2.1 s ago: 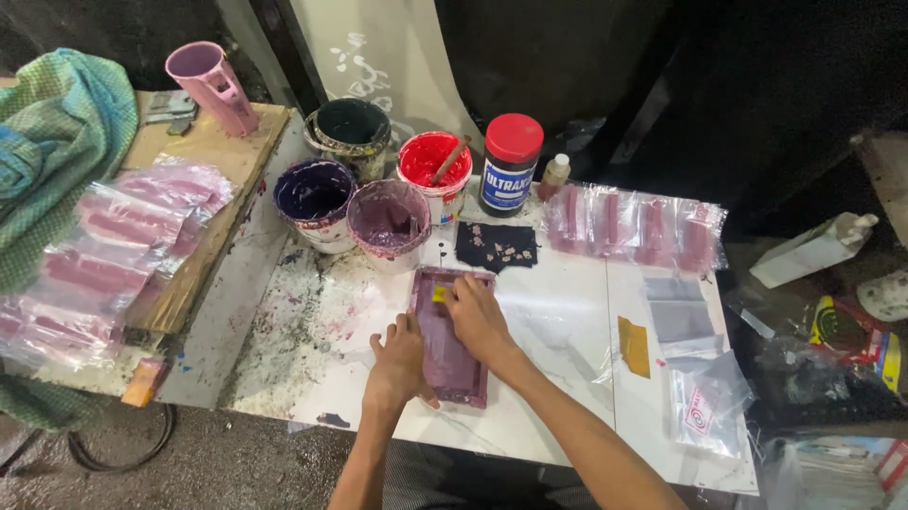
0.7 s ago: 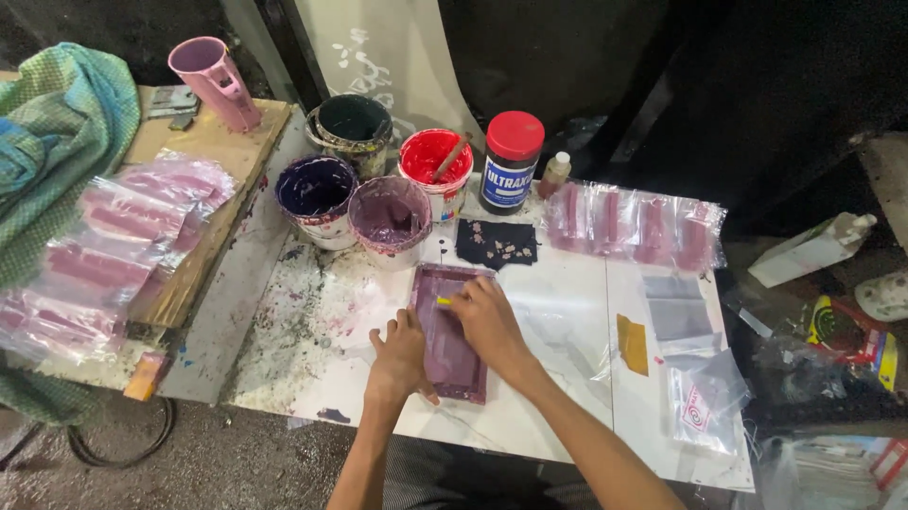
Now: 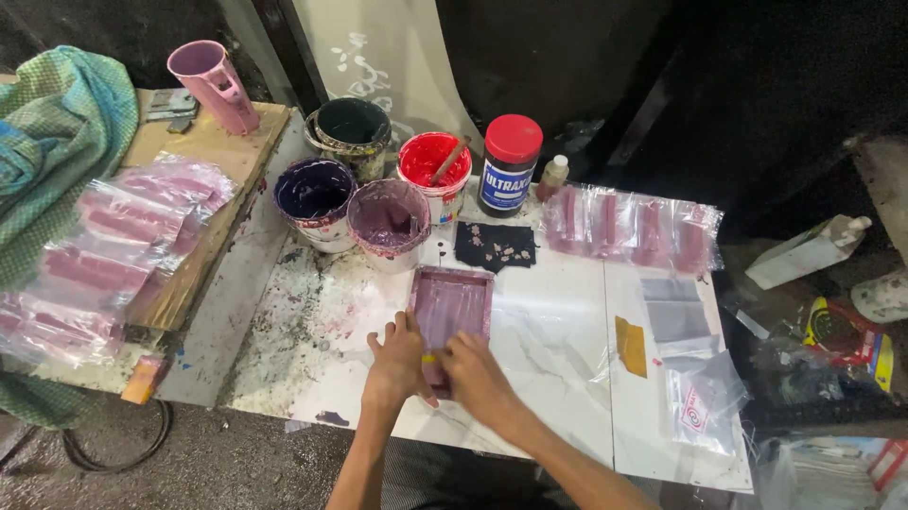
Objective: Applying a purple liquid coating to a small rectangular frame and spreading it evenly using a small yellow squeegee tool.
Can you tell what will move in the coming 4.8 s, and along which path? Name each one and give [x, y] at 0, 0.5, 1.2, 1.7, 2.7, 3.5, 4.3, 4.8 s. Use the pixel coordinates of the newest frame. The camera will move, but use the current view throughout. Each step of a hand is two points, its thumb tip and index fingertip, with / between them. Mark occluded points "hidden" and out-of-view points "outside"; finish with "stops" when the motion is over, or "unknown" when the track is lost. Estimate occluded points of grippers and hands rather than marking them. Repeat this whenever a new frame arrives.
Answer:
small yellow squeegee: [431, 358] [444, 313] [440, 285] [429, 356] [444, 338] [436, 371] [435, 336] [458, 288]
right hand: [439, 365]/[436, 366] [450, 320]/[451, 327] [442, 287]/[441, 290] [439, 362]/[435, 364] [452, 343]/[444, 347] [445, 376]/[439, 383] [445, 342]/[441, 345] [466, 288]/[460, 296]

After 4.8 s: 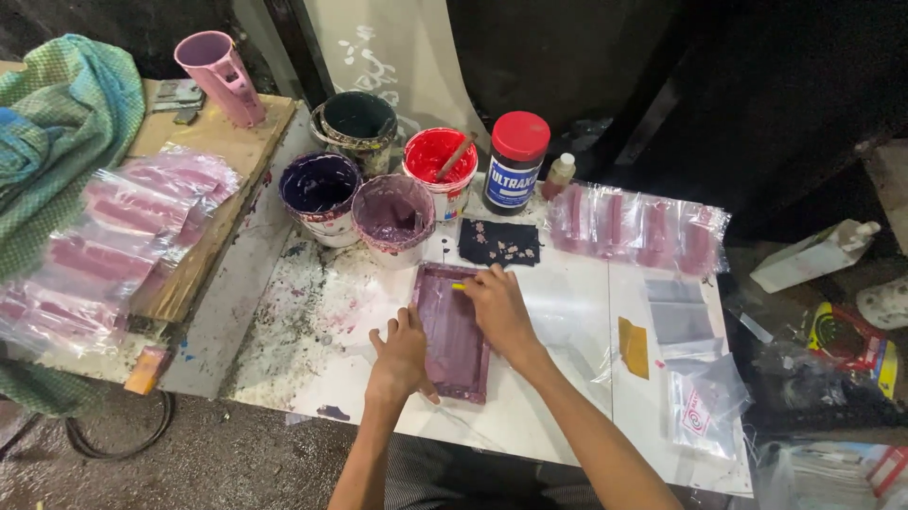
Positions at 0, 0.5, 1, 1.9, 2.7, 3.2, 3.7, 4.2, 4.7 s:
small yellow squeegee: [461, 286] [444, 370] [450, 283] [450, 330] [456, 270] stops
left hand: [433, 406]/[412, 310] [434, 405]/[409, 309] [432, 404]/[410, 310] [433, 405]/[410, 311] [434, 402]/[412, 311] [418, 325]/[409, 308] [418, 315]/[411, 308] stops
right hand: [469, 286]/[463, 294] [459, 379]/[445, 376] [457, 287]/[453, 288] [456, 332]/[453, 335] [460, 270]/[458, 261] [513, 306]/[505, 299] [503, 341]/[499, 320] stops

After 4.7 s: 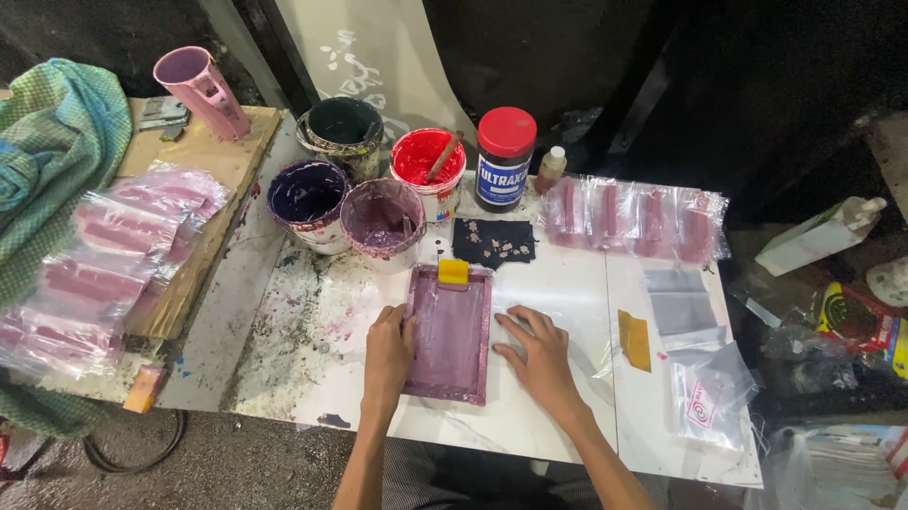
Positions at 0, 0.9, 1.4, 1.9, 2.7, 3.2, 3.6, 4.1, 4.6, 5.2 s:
small yellow squeegee: [453, 271] [453, 271] [453, 271] [453, 271] [511, 267] [535, 268] [500, 273] stops
purple rectangular screen frame: [448, 333] [447, 332] [448, 333] [448, 331] [507, 334] [526, 332] [499, 335] stops
left hand: [412, 316]/[408, 307] [410, 316]/[408, 307] [410, 315]/[407, 307] [409, 314]/[408, 307] [467, 319]/[465, 306] [424, 314]/[433, 306] [425, 331]/[437, 318] [423, 334]/[436, 319] stops
right hand: [497, 345]/[496, 319] [497, 346]/[495, 318] [498, 345]/[496, 317] [499, 343]/[496, 316] [538, 342]/[553, 323] [565, 339]/[575, 321] [536, 337]/[542, 324] stops

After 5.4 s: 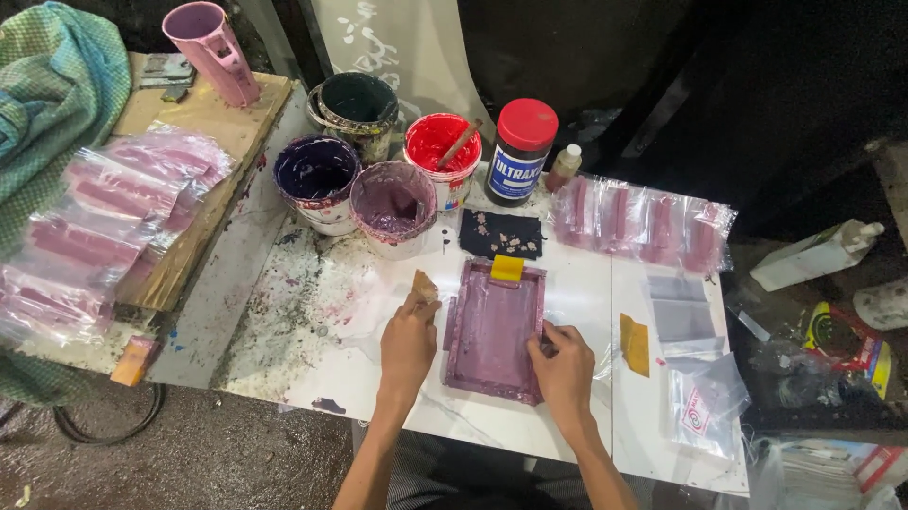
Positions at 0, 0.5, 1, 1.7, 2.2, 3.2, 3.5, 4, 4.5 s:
small yellow squeegee: [506, 268] [506, 268] [506, 268] [506, 268] [506, 268] [504, 271] [501, 291] [502, 295] [499, 342]
left hand: [425, 329]/[439, 310] [437, 322]/[450, 301] [450, 321]/[460, 309] [461, 322]/[468, 303] [462, 322]/[466, 309] [484, 401]/[465, 314] stops
right hand: [534, 339]/[543, 323] [537, 335]/[546, 322] [537, 336]/[544, 323] [574, 327]/[567, 317] [547, 338]/[544, 325] [515, 273]/[509, 263] [504, 300]/[499, 300] [515, 302]/[505, 304] [505, 351]/[499, 357]

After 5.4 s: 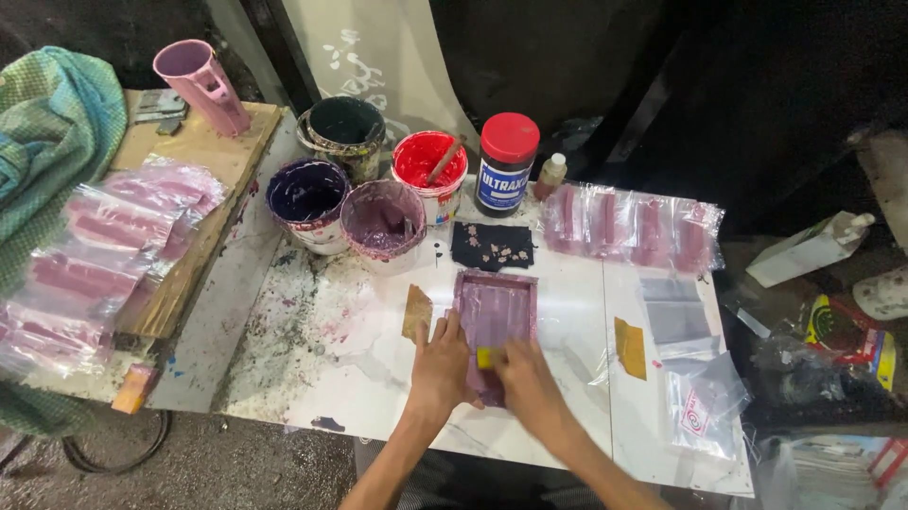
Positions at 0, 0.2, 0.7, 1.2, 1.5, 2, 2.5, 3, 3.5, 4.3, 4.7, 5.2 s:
small yellow squeegee: [488, 358] [489, 373] [505, 309] [503, 344] [494, 292] [486, 384] [487, 293] [492, 329] [479, 360] [482, 380] [487, 289] [472, 382]
right hand: [494, 378]/[494, 366] [496, 384]/[493, 381] [523, 318]/[505, 308] [512, 353]/[492, 344] [502, 294]/[496, 299] [499, 391]/[487, 391] [495, 298]/[488, 300] [501, 333]/[494, 338] [487, 366]/[481, 368] [485, 395]/[480, 387] [498, 297]/[490, 297] [474, 395]/[482, 387]

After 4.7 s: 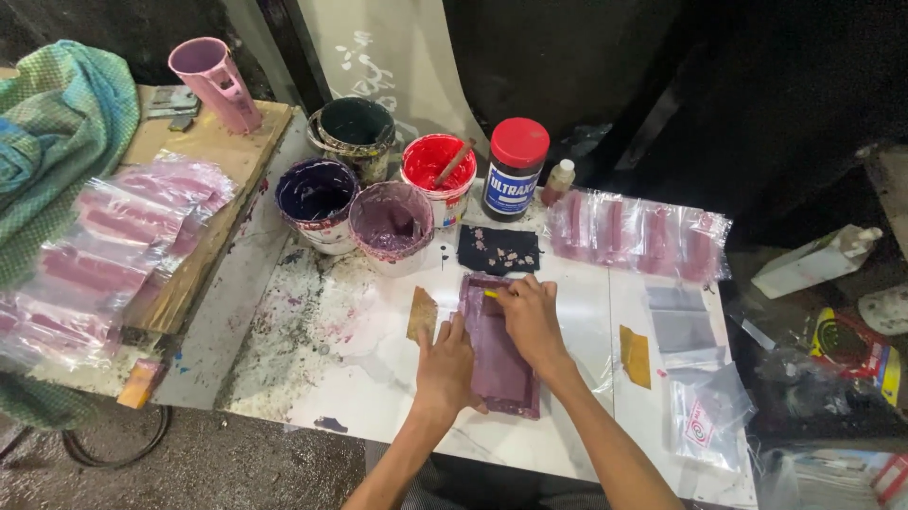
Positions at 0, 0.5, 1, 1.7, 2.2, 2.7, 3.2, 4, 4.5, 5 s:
small yellow squeegee: [494, 293] [476, 386] [484, 287] [470, 379] [506, 301] [497, 351] [514, 346] [500, 302] [493, 332] [494, 372]
right hand: [504, 301]/[496, 301] [478, 399]/[487, 392] [491, 288]/[485, 293] [471, 398]/[476, 378] [516, 306]/[505, 304] [505, 365]/[497, 349] [524, 356]/[516, 342] [509, 311]/[502, 304] [505, 342]/[498, 344] [503, 391]/[494, 376]

